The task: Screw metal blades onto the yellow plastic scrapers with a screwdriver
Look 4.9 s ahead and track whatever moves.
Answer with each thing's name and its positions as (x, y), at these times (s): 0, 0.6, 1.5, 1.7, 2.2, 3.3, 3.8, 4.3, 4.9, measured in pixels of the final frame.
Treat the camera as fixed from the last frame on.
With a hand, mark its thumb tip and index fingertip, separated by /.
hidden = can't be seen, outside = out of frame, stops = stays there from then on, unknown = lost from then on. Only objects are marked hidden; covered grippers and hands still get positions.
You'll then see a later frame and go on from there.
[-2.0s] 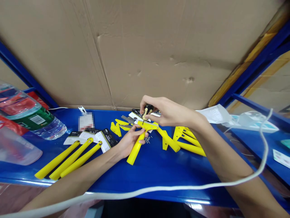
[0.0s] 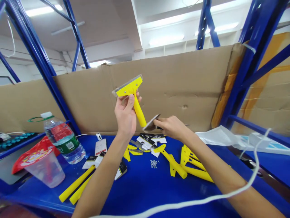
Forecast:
black and yellow screwdriver: (159, 128) (163, 126) (173, 115) (177, 115) (189, 116) (187, 117) (193, 115) (194, 115) (172, 127)
yellow plastic scraper: (136, 104) (152, 107) (153, 128) (153, 130) (157, 127) (156, 136) (161, 114) (156, 120) (142, 158)
black and white card sleeve: (151, 124) (155, 122) (155, 114) (158, 115) (164, 109) (161, 116) (169, 106) (159, 101) (150, 131)
left hand: (136, 94)/(131, 93) (156, 100)/(149, 98) (161, 121)/(161, 116) (161, 119)/(161, 115) (164, 113)/(159, 108) (166, 119)/(169, 127) (166, 115)/(159, 109) (159, 108)/(159, 112) (148, 131)/(149, 143)
right hand: (163, 125)/(155, 126) (167, 128)/(160, 126) (164, 115)/(165, 114) (165, 117)/(168, 118) (167, 110)/(172, 110) (169, 110)/(170, 112) (177, 103)/(178, 104) (172, 100)/(171, 100) (157, 130)/(157, 125)

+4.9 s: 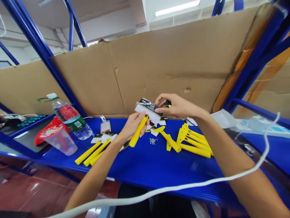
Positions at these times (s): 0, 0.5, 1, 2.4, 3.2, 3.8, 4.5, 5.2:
black and yellow screwdriver: (170, 107) (135, 133) (175, 131) (168, 155) (166, 160) (165, 159) (169, 134) (146, 123)
yellow plastic scraper: (139, 130) (110, 156) (108, 152) (100, 153) stops
black and white card sleeve: (149, 111) (120, 145) (118, 137) stops
yellow plastic scraper: (167, 138) (167, 138) (167, 138) (154, 131) (150, 132) (149, 130) (127, 117) (125, 118)
left hand: (147, 110)/(148, 122) (117, 152)/(116, 140) (112, 154)/(116, 147) (154, 127)/(153, 127) (148, 124)/(148, 123) (147, 123)/(147, 123) (126, 111)/(128, 110) (123, 110)/(124, 110)
right hand: (155, 110)/(156, 106) (129, 141)/(131, 140) (165, 137)/(168, 135) (157, 133)/(156, 139) (154, 143)/(151, 146) (153, 142)/(154, 143) (159, 124)/(162, 124) (137, 126)/(139, 125)

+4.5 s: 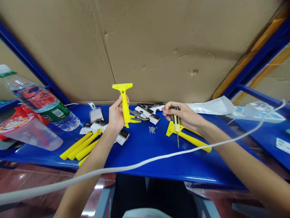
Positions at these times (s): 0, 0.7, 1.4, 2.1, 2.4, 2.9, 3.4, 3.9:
black and yellow screwdriver: (177, 123) (143, 110) (162, 90) (166, 99) (166, 102) (161, 104) (144, 116) hidden
yellow plastic scraper: (125, 104) (118, 104) (127, 104) (145, 120) (142, 124) (137, 124) (122, 115) (119, 112)
metal scraper blade: hidden hidden (147, 86) (150, 101) (152, 108) (144, 106) (121, 94) (116, 93)
left hand: (121, 95)/(125, 95) (118, 95)/(120, 95) (126, 99)/(128, 99) (148, 112)/(148, 107) (148, 109)/(148, 112) (143, 106)/(141, 111) (118, 94)/(120, 100) (113, 93)/(116, 100)
right hand: (164, 112)/(168, 112) (133, 114)/(135, 113) (147, 86)/(148, 88) (151, 102)/(150, 99) (151, 108)/(151, 106) (144, 105)/(142, 106) (137, 120)/(139, 118) (125, 117)/(129, 116)

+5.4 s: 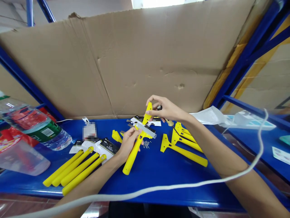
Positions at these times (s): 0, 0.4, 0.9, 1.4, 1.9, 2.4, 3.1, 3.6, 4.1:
black and yellow screwdriver: (165, 117) (160, 124) (160, 127) (162, 126) (162, 126) (161, 126) (162, 125) stops
metal scraper blade: (145, 130) (143, 127) (139, 126) (141, 127) hidden hidden hidden hidden hidden
yellow plastic clamp plate: (147, 114) (139, 122) (137, 123) (140, 125) (141, 126) stops
left hand: (143, 129)/(142, 131) (139, 126)/(138, 126) (138, 126)/(138, 125) (139, 126)/(141, 126) (143, 128)/(146, 127) (143, 129)/(145, 128) (142, 129)/(144, 129) (143, 128)/(146, 127) (143, 129)/(144, 131)
right hand: (146, 113)/(147, 107) (139, 118)/(147, 117) (141, 126)/(143, 127) (142, 128)/(145, 128) (143, 128)/(142, 123) (142, 126)/(143, 126) stops

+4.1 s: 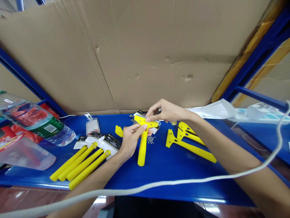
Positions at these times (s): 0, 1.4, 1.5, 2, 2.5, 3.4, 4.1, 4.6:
black and yellow screwdriver: (168, 119) (157, 130) (157, 130) (158, 129) (159, 128) (159, 129) (158, 119) (156, 123)
yellow plastic scraper: (144, 144) (136, 133) (136, 134) (136, 134) (136, 134) (137, 135) (141, 144) (141, 148)
yellow plastic clamp plate: (146, 122) (134, 115) (135, 116) (136, 116) (137, 116) (139, 117) (149, 125) (153, 131)
left hand: (148, 125)/(149, 126) (137, 117)/(138, 119) (137, 117)/(138, 119) (140, 117)/(140, 119) (140, 118)/(140, 120) (141, 119)/(141, 120) (149, 128)/(150, 129) (152, 131)/(153, 132)
right hand: (146, 121)/(147, 121) (154, 138)/(151, 138) (155, 137)/(152, 138) (155, 135)/(154, 138) (156, 136)/(153, 137) (158, 138)/(156, 138) (149, 120)/(148, 121) (149, 126)/(147, 128)

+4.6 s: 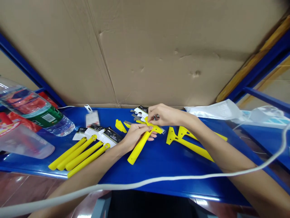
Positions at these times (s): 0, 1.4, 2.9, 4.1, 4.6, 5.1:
black and yellow screwdriver: (159, 119) (158, 125) (168, 121) (167, 120) (170, 121) (170, 121)
yellow plastic scraper: (141, 144) (137, 133) (139, 138) (146, 129) stops
yellow plastic clamp plate: (154, 127) (141, 114) (145, 119) (154, 124) stops
left hand: (154, 127)/(154, 128) (142, 115)/(143, 117) (147, 121)/(149, 122) (154, 129)/(151, 116) (148, 132)/(156, 127) (149, 131)/(156, 127)
right hand: (151, 122)/(148, 124) (155, 135)/(153, 135) (151, 123)/(151, 118) (148, 121)/(153, 120) (148, 119)/(150, 117) (148, 119)/(150, 121)

